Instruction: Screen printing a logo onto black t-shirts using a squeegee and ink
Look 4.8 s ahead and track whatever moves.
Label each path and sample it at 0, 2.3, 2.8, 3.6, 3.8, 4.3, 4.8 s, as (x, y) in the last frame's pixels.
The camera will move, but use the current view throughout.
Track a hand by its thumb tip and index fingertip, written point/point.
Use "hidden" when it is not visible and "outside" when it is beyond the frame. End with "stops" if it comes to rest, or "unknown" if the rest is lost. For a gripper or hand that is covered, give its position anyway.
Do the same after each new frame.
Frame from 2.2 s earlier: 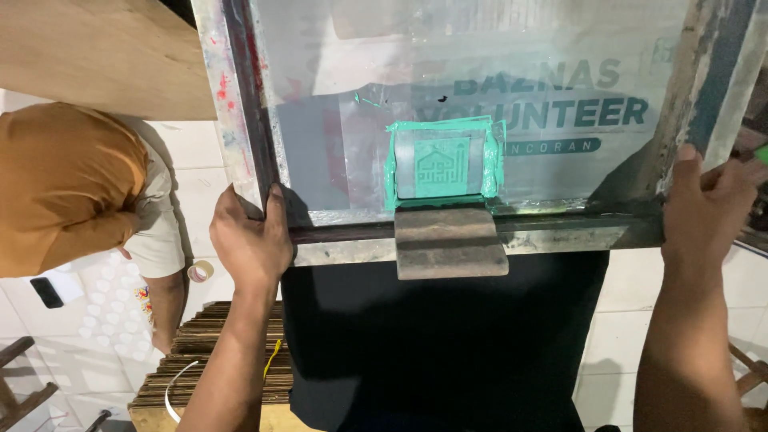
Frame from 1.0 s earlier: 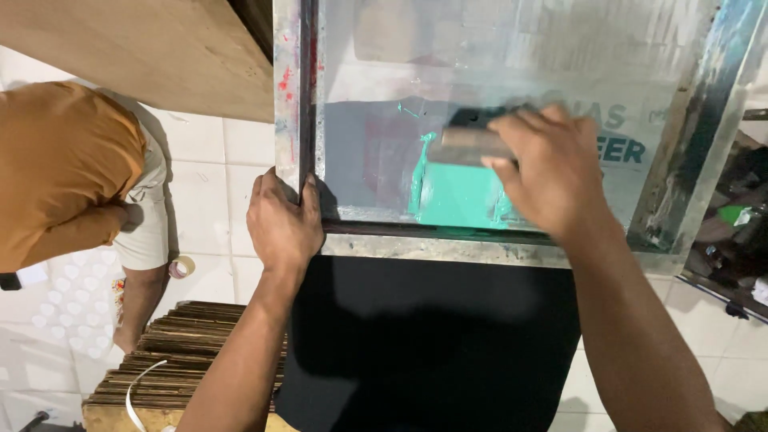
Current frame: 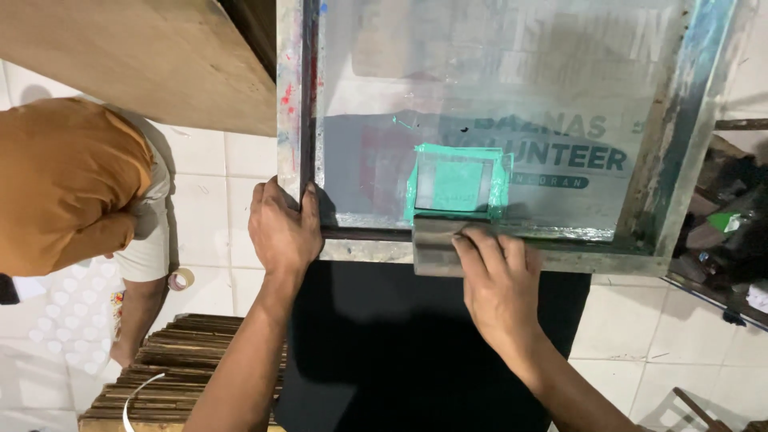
screen printing frame: (492, 110) outside outside (666, 258) (508, 122) (496, 119) (492, 122)
small squeegee: (454, 245) outside outside outside (467, 282) (465, 251) (465, 251)
left hand: (310, 191)/(283, 182) outside outside (407, 311)/(399, 284) (315, 220)/(301, 215) (313, 191)/(302, 183) (310, 192)/(303, 197)

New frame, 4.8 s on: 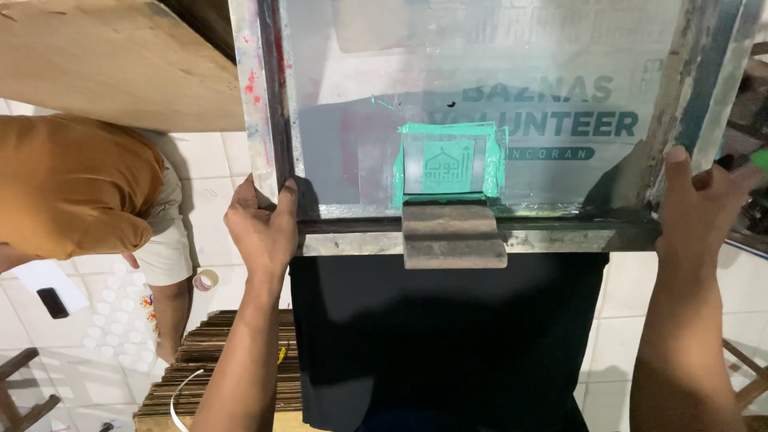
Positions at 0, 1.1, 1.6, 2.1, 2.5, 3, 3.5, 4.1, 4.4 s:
small squeegee: (452, 235) (452, 235) (452, 235) (452, 235) (452, 235) (452, 235) (467, 183) (487, 116) (501, 156)
left hand: (286, 185)/(280, 191) (286, 184)/(282, 185) (284, 185)/(269, 208) (290, 179)/(268, 198) (286, 178)/(267, 202) (290, 175)/(271, 195) (298, 177)/(268, 173) (295, 173)/(279, 185) (299, 176)/(269, 170)
right hand: (676, 151)/(679, 185) (675, 151)/(687, 192) (671, 153)/(684, 190) (671, 153)/(689, 190) (670, 156)/(681, 187) (526, 238)/(575, 181) (492, 197)/(494, 174) (502, 137)/(516, 109) (513, 174)/(534, 168)

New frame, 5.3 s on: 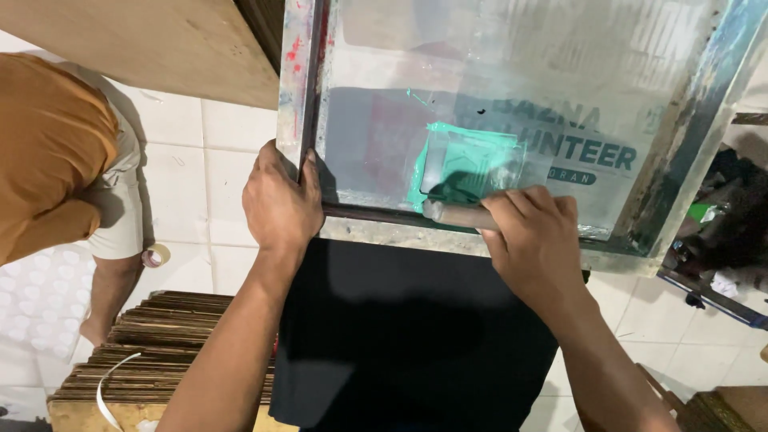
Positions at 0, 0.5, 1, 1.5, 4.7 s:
screen printing frame: (502, 98) (506, 90) (502, 92) (505, 93) (670, 367)
small squeegee: (470, 215) (469, 192) (470, 188) (454, 234) outside
left hand: (310, 160)/(277, 149) (310, 160)/(278, 150) (309, 159)/(276, 148) (303, 155)/(280, 174) (414, 405)/(410, 369)
right hand: (482, 225)/(487, 203) (479, 203)/(478, 190) (485, 208)/(478, 189) (653, 193)/(732, 189) outside

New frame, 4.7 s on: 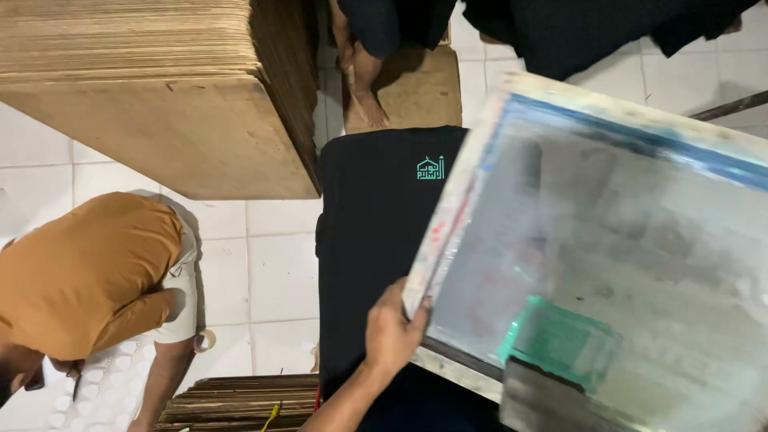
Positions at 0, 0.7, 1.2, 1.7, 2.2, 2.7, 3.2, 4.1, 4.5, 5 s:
screen printing frame: (612, 270) (451, 120) (448, 127) (449, 130) (450, 132) (448, 132) (447, 133) (448, 124) stops
small squeegee: (546, 400) (441, 198) (441, 198) (441, 198) (441, 198) (441, 198) (441, 198) (441, 177) stops
left hand: (423, 303)/(416, 282) (335, 178)/(324, 185) (333, 179)/(322, 194) (333, 179)/(321, 189) (333, 180)/(323, 190) (333, 180)/(321, 194) (332, 181)/(320, 195) (335, 184)/(316, 179) stops
right hand: (723, 366)/(732, 415) (572, 163)/(588, 186) (573, 170)/(589, 190) (572, 169)/(587, 190) (576, 169)/(593, 191) (575, 173)/(589, 195) (578, 173)/(588, 197) (452, 192)/(446, 172) (454, 185)/(451, 171) (460, 191)/(448, 173)

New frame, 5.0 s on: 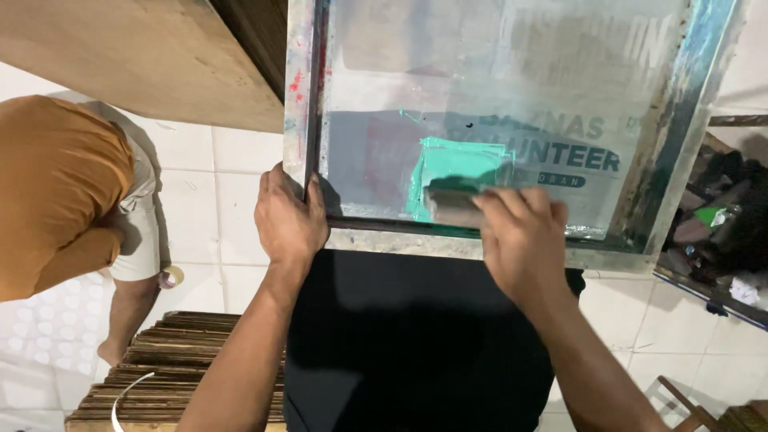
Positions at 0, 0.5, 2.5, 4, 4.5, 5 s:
screen printing frame: (497, 106) (498, 110) outside (688, 417) (499, 116) (495, 117)
small squeegee: (468, 208) (463, 229) outside outside (461, 243) (461, 243)
left hand: (313, 183)/(286, 170) (314, 182)/(287, 169) outside (392, 383)/(386, 349) (310, 189)/(301, 186) (311, 182)/(305, 180)
right hand: (488, 229)/(475, 201) (478, 242)/(466, 223) unknown

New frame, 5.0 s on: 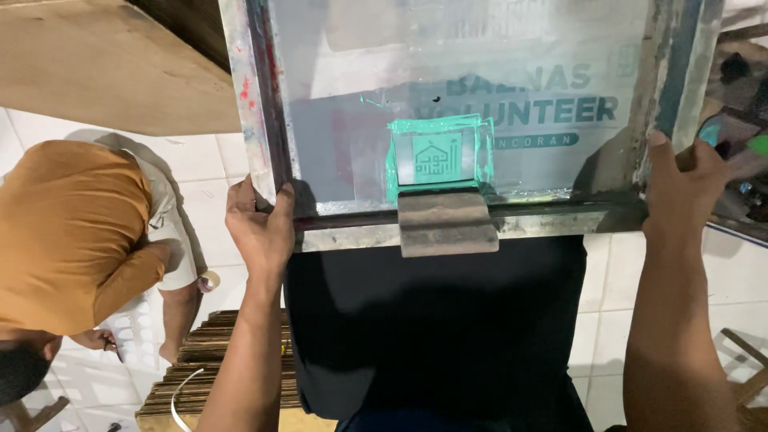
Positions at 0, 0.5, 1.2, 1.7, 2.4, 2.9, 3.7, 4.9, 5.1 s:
small squeegee: (446, 222) (446, 222) (446, 222) (446, 222) (446, 222) (446, 222) (446, 222) (454, 108) (444, 166)
left hand: (284, 188)/(279, 186) (284, 186)/(276, 200) (283, 187)/(276, 183) (283, 187)/(271, 198) (282, 188)/(266, 182) (280, 186)/(269, 204) (281, 186)/(264, 187) (291, 186)/(265, 172) (292, 184)/(264, 170)
right hand: (657, 138)/(681, 172) (660, 133)/(676, 167) (664, 139)/(688, 154) (661, 135)/(680, 166) (658, 138)/(670, 165) (660, 134)/(671, 162) (659, 137)/(670, 164) (468, 133)/(469, 100) (457, 173)/(452, 161)

